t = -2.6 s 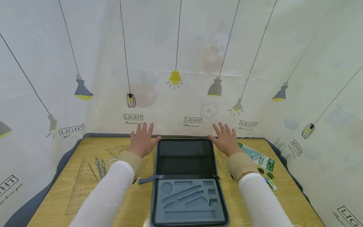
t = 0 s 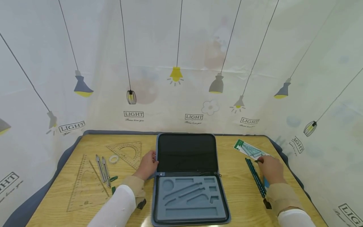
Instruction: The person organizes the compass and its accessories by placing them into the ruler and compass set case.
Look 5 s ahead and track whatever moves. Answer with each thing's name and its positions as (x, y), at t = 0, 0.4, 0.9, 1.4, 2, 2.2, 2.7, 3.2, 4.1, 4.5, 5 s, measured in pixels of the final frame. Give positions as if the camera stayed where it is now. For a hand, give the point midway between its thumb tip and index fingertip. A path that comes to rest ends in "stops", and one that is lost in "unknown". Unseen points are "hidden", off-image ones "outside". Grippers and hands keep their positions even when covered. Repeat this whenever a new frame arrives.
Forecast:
small green angled compass attachment: (257, 161) (240, 164) (216, 187) (214, 198) stops
right hand: (254, 160) (237, 162) (215, 184) (212, 195) (212, 196) (211, 196) (211, 195) (214, 191) (263, 180) (263, 180) (267, 181)

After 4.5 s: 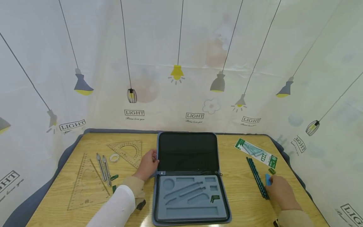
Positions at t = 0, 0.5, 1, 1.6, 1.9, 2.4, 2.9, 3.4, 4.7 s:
blue utility knife: (268, 180) (270, 180) (248, 168) (221, 175) (209, 185) (197, 199) stops
right hand: (264, 180) (268, 181) (250, 167) (224, 172) (211, 181) (199, 192) (199, 192) (199, 192) (233, 175)

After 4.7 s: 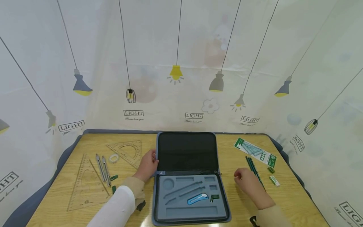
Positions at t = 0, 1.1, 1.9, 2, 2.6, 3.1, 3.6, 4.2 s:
green pencil: (258, 174) (258, 176) (247, 170) (244, 169) (213, 173) (191, 198) (191, 209) (191, 210)
right hand: (233, 175) (260, 182) (249, 175) (246, 175) (220, 178) (202, 197) (202, 206) (200, 207)

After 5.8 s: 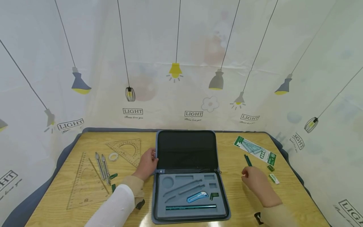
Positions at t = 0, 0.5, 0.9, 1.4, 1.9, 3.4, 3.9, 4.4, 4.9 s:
green pencil: (249, 161) (249, 161) (257, 177) (256, 175) (253, 174) (192, 189) (190, 210) stops
right hand: (239, 173) (257, 180) (257, 180) (259, 180) (253, 176) (205, 190) (203, 206) (201, 205) (200, 204)

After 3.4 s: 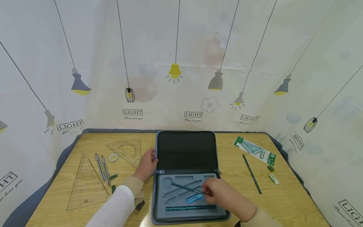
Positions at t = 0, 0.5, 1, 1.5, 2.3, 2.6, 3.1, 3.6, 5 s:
green pencil: (192, 190) (190, 211) stops
green pencil: (252, 174) (252, 174) (252, 174) (252, 174) (252, 174) (252, 174) (253, 174) (250, 173) (210, 170)
right hand: (205, 191) (203, 206) (201, 205) (200, 204) (225, 179) (249, 176) (255, 184) (252, 184) (222, 179)

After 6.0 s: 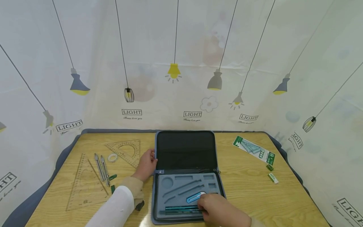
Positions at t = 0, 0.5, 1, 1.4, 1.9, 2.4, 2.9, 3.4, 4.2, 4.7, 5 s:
white eraser in green sleeve: (273, 178) (273, 178) (273, 178) (273, 178) (273, 178) (273, 178) (270, 176) (268, 175) (238, 172) (220, 172) (209, 175)
right hand: (204, 206) (205, 207) (204, 204) (204, 206) (203, 205) (238, 173) unknown

